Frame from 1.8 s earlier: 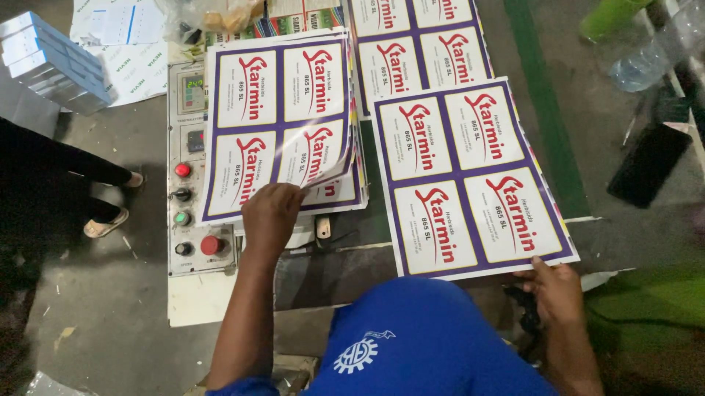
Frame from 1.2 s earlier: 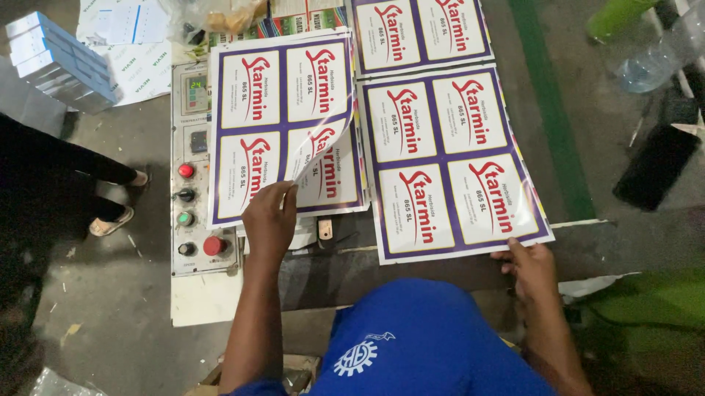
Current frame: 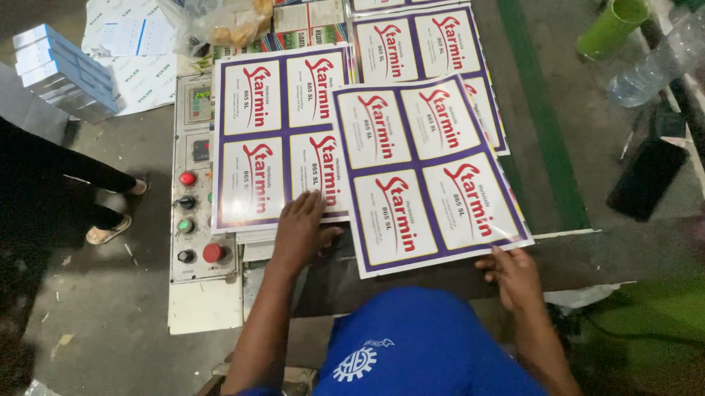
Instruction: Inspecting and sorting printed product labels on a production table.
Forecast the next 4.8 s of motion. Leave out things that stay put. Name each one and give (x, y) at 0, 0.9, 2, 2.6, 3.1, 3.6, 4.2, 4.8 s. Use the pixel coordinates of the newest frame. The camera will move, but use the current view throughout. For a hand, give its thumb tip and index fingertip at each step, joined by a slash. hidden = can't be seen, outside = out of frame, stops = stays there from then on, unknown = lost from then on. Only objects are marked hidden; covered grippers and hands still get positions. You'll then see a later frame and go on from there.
Starmin label sheet: (427, 173) (455, 179) (418, 42) (418, 42) (418, 42) (418, 42) (418, 42) hidden
Starmin label sheet: (283, 134) (284, 136) (357, 175) (445, 181) (457, 183) (445, 152) (430, 41) (430, 41)
Starmin label sheet: hidden hidden (279, 134) (279, 134) (278, 126) (291, 136) (347, 183) (441, 173)
left hand: (336, 229)/(321, 198) (290, 199)/(286, 196) (414, 254)/(412, 239) (318, 225)/(312, 211) (281, 188)/(275, 190) (284, 197)/(280, 198) (414, 250)/(411, 237) (324, 228)/(314, 201)
right hand: (495, 249)/(490, 244) (520, 267)/(516, 262) (431, 242)/(424, 239) (519, 255)/(515, 249) (529, 266)/(526, 260) (503, 228)/(499, 226) (427, 246)/(418, 240) (514, 250)/(509, 243)

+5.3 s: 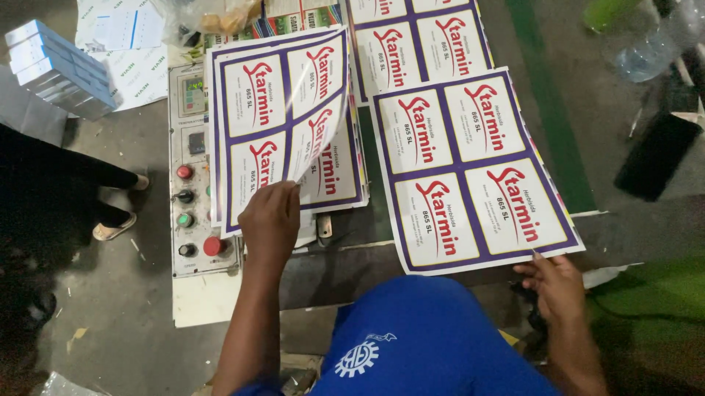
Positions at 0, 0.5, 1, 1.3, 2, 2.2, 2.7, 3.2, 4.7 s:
Starmin label sheet: (468, 168) (445, 153) (416, 24) (416, 24) (416, 24) (416, 24) (416, 24) (416, 24) hidden
Starmin label sheet: (284, 126) (285, 138) (312, 157) (359, 170) (465, 169) (465, 171) (447, 165) (435, 124) (435, 124)
Starmin label sheet: (334, 171) (334, 171) (334, 171) (334, 171) (281, 129) (280, 125) (281, 131) (280, 127) (464, 171)
Starmin label sheet: hidden hidden hidden hidden hidden (330, 182) (330, 182) (330, 182) (271, 140)
left hand: (296, 187)/(291, 187) (305, 195)/(300, 195) (367, 225)/(365, 218) (423, 249)/(418, 231) (312, 210)/(311, 211) (298, 186)/(291, 190) (288, 192)/(280, 195) (241, 184)/(238, 183) (287, 201)/(282, 196)
right hand: (536, 255)/(532, 248) (509, 234)/(505, 229) (458, 235)/(451, 225) (433, 229)/(426, 229) (531, 251)/(529, 243) (532, 255)/(528, 247) (510, 245)/(508, 241) (504, 229)/(502, 217) (534, 249)/(533, 244)

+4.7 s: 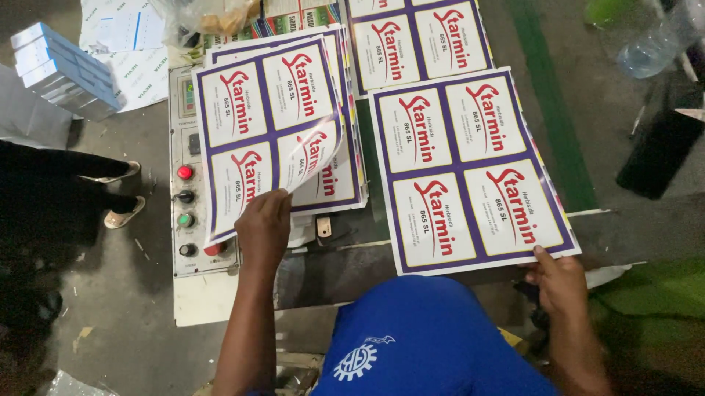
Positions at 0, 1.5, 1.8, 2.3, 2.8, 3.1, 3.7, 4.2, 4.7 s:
Starmin label sheet: (467, 169) (424, 38) (424, 38) (424, 38) (424, 38) (424, 38) hidden hidden hidden
Starmin label sheet: (273, 137) (411, 161) (463, 169) (469, 170) (442, 148) (419, 60) stops
Starmin label sheet: (331, 178) (331, 178) (284, 127) (273, 117) (280, 142) (286, 149) (381, 171) (462, 171) (461, 173)
Starmin label sheet: hidden hidden hidden (340, 179) (340, 179) (340, 179) (340, 179) (282, 128) (282, 127)
left hand: (289, 198)/(284, 193) (350, 213)/(340, 193) (326, 223)/(320, 206) (305, 194)/(300, 193) (314, 201)/(311, 202) (335, 215)/(332, 208) (365, 218)/(363, 205) (320, 216)/(319, 212) (292, 195)/(288, 192)
right hand: (537, 250)/(537, 244) (486, 229)/(480, 224) (530, 245)/(526, 240) (530, 254)/(528, 246) (500, 221)/(497, 216) (487, 230)/(481, 221) (465, 226)/(464, 218) (535, 250)/(535, 245) (530, 252)/(530, 246)

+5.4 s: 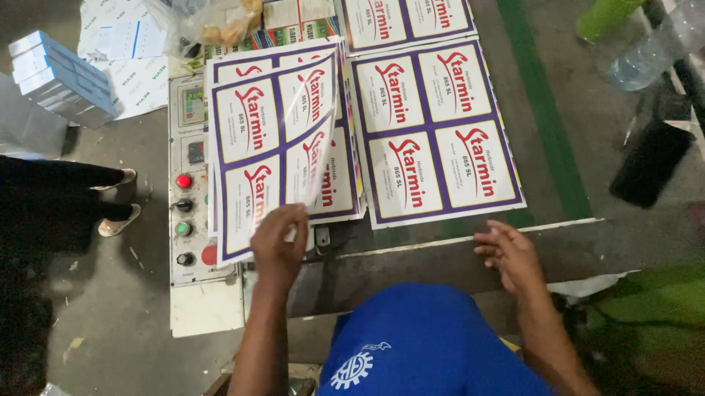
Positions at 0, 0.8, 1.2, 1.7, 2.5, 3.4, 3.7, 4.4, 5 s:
Starmin label sheet: (278, 152) (414, 165) (463, 173) (455, 175) (414, 33) (414, 33) (414, 33) (414, 33) hidden
Starmin label sheet: (339, 181) (339, 181) (279, 134) (285, 141) (338, 178) (459, 173) (459, 174) (438, 141) (415, 85)
Starmin label sheet: hidden hidden hidden (336, 182) (336, 182) (281, 131) (274, 125) (270, 139) (283, 134)
left hand: (306, 213)/(305, 211) (339, 222)/(325, 201) (300, 208)/(299, 204) (298, 205)/(296, 204) (400, 237)/(400, 226) (315, 213)/(314, 208) (299, 196)/(293, 197) (293, 202)/(289, 203) (326, 203)/(323, 199)
right hand: (494, 231)/(489, 223) (495, 234)/(491, 230) (538, 254)/(535, 249) (523, 255)/(520, 249) (444, 240)/(433, 231) (526, 251)/(522, 247) (526, 255)/(521, 250) (500, 216)/(495, 214) (459, 226)/(451, 215)

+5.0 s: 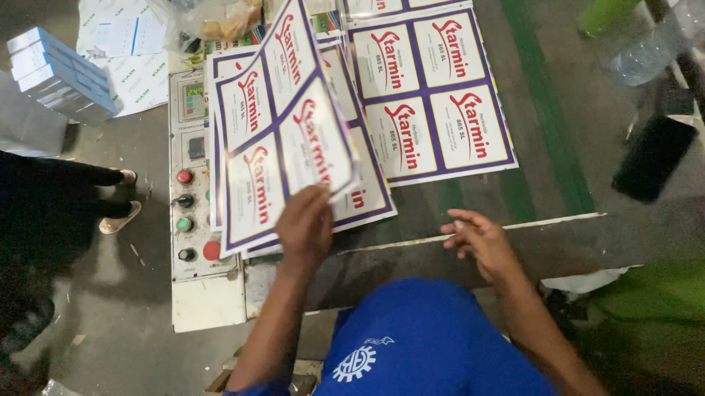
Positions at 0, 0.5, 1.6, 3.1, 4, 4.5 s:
Starmin label sheet: (284, 132) (342, 187) (440, 158) (463, 115) stops
Starmin label sheet: (358, 187) (358, 187) (277, 151) (471, 203) (451, 172) (459, 91)
Starmin label sheet: (229, 68) (229, 68) (229, 68) (229, 68) (295, 210) (362, 237)
left hand: (327, 201)/(324, 196) (403, 242)/(398, 225) (315, 223)/(313, 214) (325, 227)/(308, 205) (321, 238)/(318, 235) (427, 292)/(426, 274)
right hand: (460, 224)/(453, 213) (444, 226)/(437, 222) (509, 232)/(507, 226) (523, 260)/(518, 250) (511, 226)/(503, 224) (430, 267)/(422, 257)

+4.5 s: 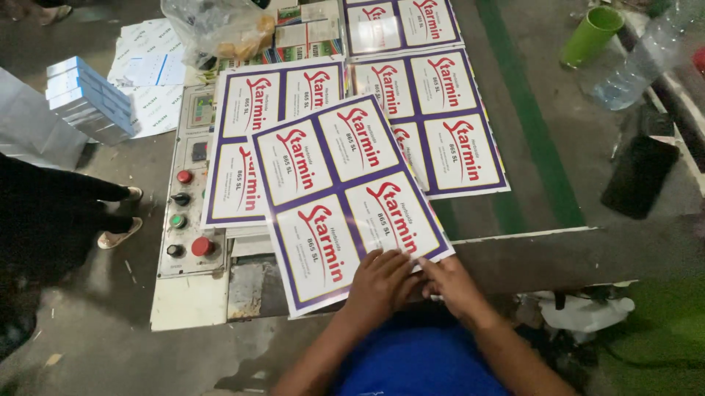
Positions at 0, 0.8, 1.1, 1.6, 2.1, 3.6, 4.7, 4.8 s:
Starmin label sheet: (345, 198) (456, 191) (448, 195) (440, 164) (407, 36) stops
Starmin label sheet: (270, 116) (283, 140) (280, 137) (288, 147) (335, 179) (444, 186) (425, 107) (425, 107)
Starmin label sheet: hidden hidden hidden (321, 200) (254, 205) (279, 157) (372, 197) (395, 203)
left hand: (413, 279)/(412, 262) (305, 213)/(303, 206) (296, 200)/(291, 201) (276, 201)/(273, 199) (399, 259)/(396, 241) (304, 218)/(300, 218) (375, 259)/(372, 245) (353, 250)/(347, 235)
right hand: (419, 262)/(412, 255) (535, 273)/(532, 271) (528, 278)/(525, 269) (504, 241)/(500, 237) (422, 261)/(412, 251) (510, 262)/(509, 255) (457, 253)/(453, 249) (485, 257)/(482, 254)

